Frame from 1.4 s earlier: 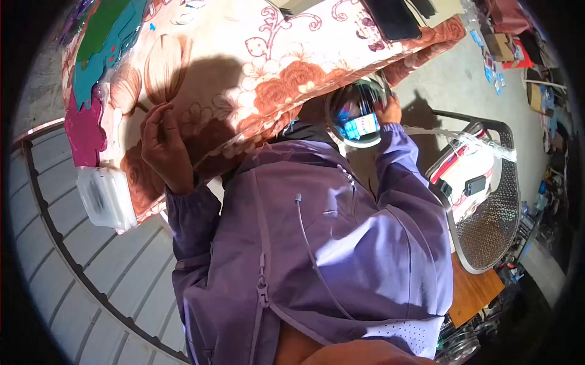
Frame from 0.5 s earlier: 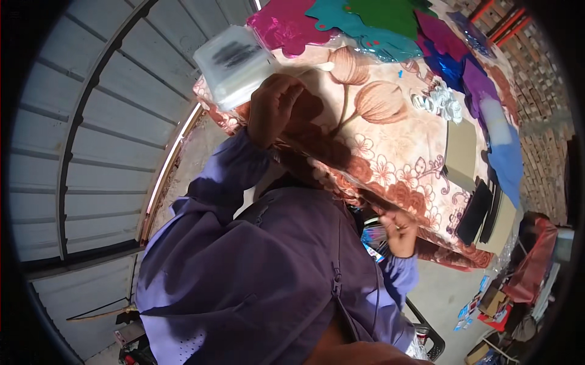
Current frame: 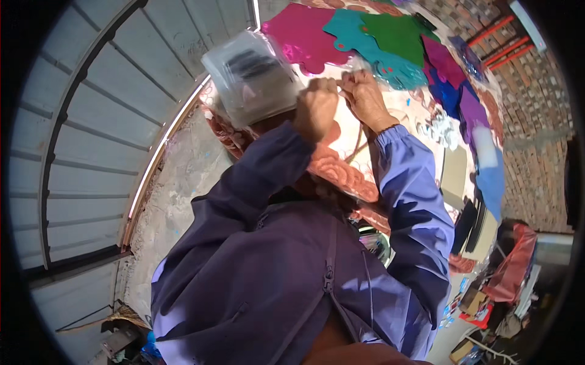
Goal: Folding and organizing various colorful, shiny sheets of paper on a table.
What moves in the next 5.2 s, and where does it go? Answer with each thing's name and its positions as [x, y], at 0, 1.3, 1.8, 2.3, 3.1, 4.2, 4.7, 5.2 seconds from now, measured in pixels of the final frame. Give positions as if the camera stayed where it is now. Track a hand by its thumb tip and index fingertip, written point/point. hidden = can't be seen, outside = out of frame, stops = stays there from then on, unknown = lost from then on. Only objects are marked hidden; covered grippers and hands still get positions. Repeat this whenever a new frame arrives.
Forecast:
pink foil sheet: [305, 36] [294, 32] [299, 29] [318, 10] [456, 102] [368, 142] [372, 145] [379, 157]
left hand: [338, 94]/[336, 91] [308, 102]/[299, 67] [310, 66]/[312, 53] [311, 60]/[319, 38] [337, 57]/[347, 35] [372, 114]/[387, 104] [383, 113]/[402, 99] [375, 151]/[394, 125]
right hand: [340, 89]/[338, 79] [322, 53]/[325, 56] [333, 38]/[333, 41] [364, 2]/[356, 3] [429, 128]/[435, 112] [441, 124]/[440, 115] [477, 157]/[487, 149] [429, 114]/[429, 104]

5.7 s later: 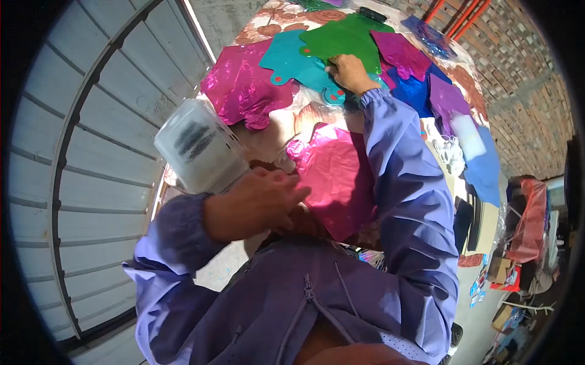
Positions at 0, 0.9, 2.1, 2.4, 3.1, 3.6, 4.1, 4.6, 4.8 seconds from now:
green foil sheet: [343, 41] [335, 42] [355, 38] [445, 50] [349, 166] [350, 169] [341, 187] [352, 193] [350, 195]
left hand: [287, 225]/[304, 189] [309, 76]/[311, 61] [330, 60]/[322, 49] [334, 64]/[329, 52] [295, 146]/[311, 127] [296, 132]/[305, 122] [291, 137]/[302, 130] [291, 151]/[302, 143] [293, 154]/[301, 145]
right hand: [328, 70]/[328, 63] [338, 56]/[351, 62] [375, 40]/[375, 42] [482, 48]/[479, 46] [332, 196]/[333, 196] [329, 183]/[333, 186] [391, 183]/[394, 156] [406, 182]/[406, 178] [402, 187]/[401, 182]

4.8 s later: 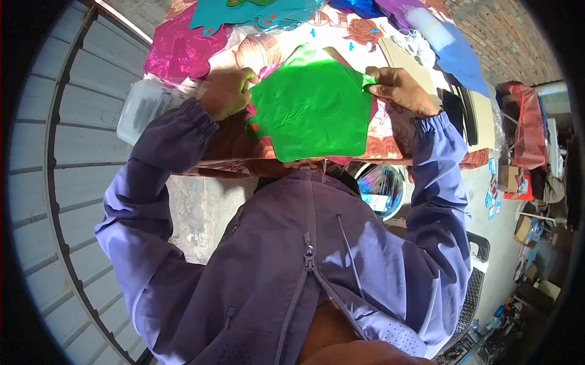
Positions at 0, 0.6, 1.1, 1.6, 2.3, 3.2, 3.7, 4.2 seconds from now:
green foil sheet: [311, 106] [321, 95] [319, 97] [319, 100] [322, 111] [321, 113] [321, 114] [326, 108]
left hand: [246, 92]/[252, 81] [257, 96]/[259, 75] [255, 94]/[257, 76] [258, 115]/[269, 76] [268, 126]/[283, 81] [264, 112]/[266, 64] [270, 93]/[270, 60] [268, 65]/[271, 43]
right hand: [372, 90]/[370, 86] [378, 73]/[380, 70] [408, 114]/[409, 109] [385, 91]/[365, 65] [396, 105]/[383, 81] [395, 107]/[386, 83] [393, 98]/[389, 88] [392, 94]/[394, 91]

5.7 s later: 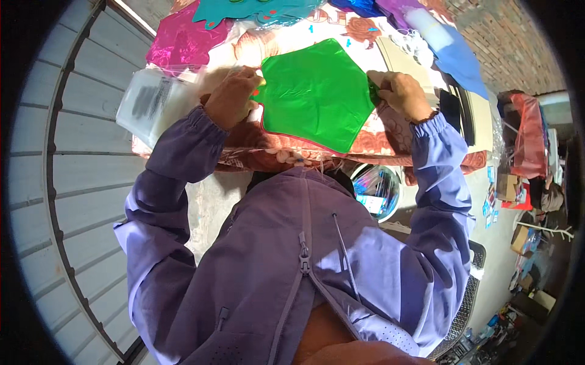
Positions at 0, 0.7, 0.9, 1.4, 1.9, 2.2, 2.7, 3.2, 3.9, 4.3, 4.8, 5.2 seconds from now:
teal foil sheet: [224, 10] [224, 10] [224, 10] [224, 10] [224, 10] [218, 6] outside [374, 2] [330, 82] [327, 95] [322, 92] [322, 92]
left hand: [252, 103]/[262, 81] [259, 96]/[263, 85] [277, 89]/[273, 71] [345, 84]/[340, 58] [345, 88]/[341, 65] [338, 85]/[340, 60] [342, 81]/[342, 59] [298, 61]/[319, 60] [268, 103]/[266, 67] [266, 101]/[267, 72] [264, 100]/[265, 74] [278, 95]/[277, 66]
right hand: [382, 91]/[386, 86] [383, 75]/[384, 70] [385, 78]/[387, 72] [307, 12]/[303, 2] [276, 19]/[273, 10] [243, 21]/[242, 13] outside [398, 8]/outside [289, 124]/[293, 104] [393, 104]/[381, 66] [390, 99]/[375, 68] [389, 98]/[374, 66]

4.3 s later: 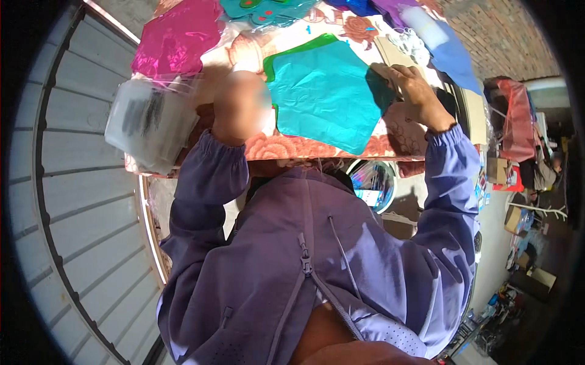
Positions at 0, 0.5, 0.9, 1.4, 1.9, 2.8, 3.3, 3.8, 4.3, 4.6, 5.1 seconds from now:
left hand: [267, 107]/[267, 77] [264, 106]/[264, 79] [281, 102]/[279, 71] [359, 87]/[361, 76] [354, 93]/[362, 81] [356, 91]/[358, 83] [357, 93]/[358, 86] [359, 93]/[365, 83] [359, 84]/[365, 75] [360, 90]/[365, 81] [362, 82]/[362, 70]
right hand: [393, 104]/[381, 67] [389, 99]/[374, 69] [387, 97]/[373, 67] [386, 39]/[376, 29] outside outside outside outside outside outside outside

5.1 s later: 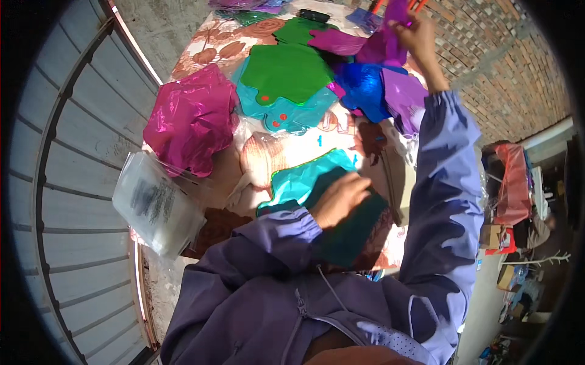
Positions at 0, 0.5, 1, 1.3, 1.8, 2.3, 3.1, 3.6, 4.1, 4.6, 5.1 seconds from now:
magenta foil sheet: [388, 38] [338, 124] [305, 134] [299, 194] [322, 222] [329, 202] [321, 196] [331, 204] stops
bunch of magenta foil sheets: [338, 42] [335, 75] [336, 69] [380, 57] [339, 76] stops
white translucent plastic bundle: [440, 134] [440, 134] [440, 134] [440, 134] [440, 134] [440, 134] [440, 134] [440, 134] [429, 119] [433, 148] [449, 206]
left hand: [367, 198]/[368, 185] [322, 138]/[334, 138] [272, 161]/[284, 160] [253, 221]/[253, 212] [290, 238]/[289, 210] [301, 211]/[301, 180] [273, 211]/[285, 186] [370, 181]/[376, 161] [361, 185]/[367, 173] [358, 183]/[364, 172] [356, 182]/[362, 171]
right hand: [385, 28]/[390, 20] [340, 170]/[334, 147] [369, 89]/[365, 81] [405, 34]/[399, 35] [368, 29]/[369, 21] [387, 203]/[382, 173] [364, 223]/[372, 193] [401, 169]/[405, 146] [426, 138]/[437, 106] [429, 163]/[443, 133] [446, 209]/[455, 186]

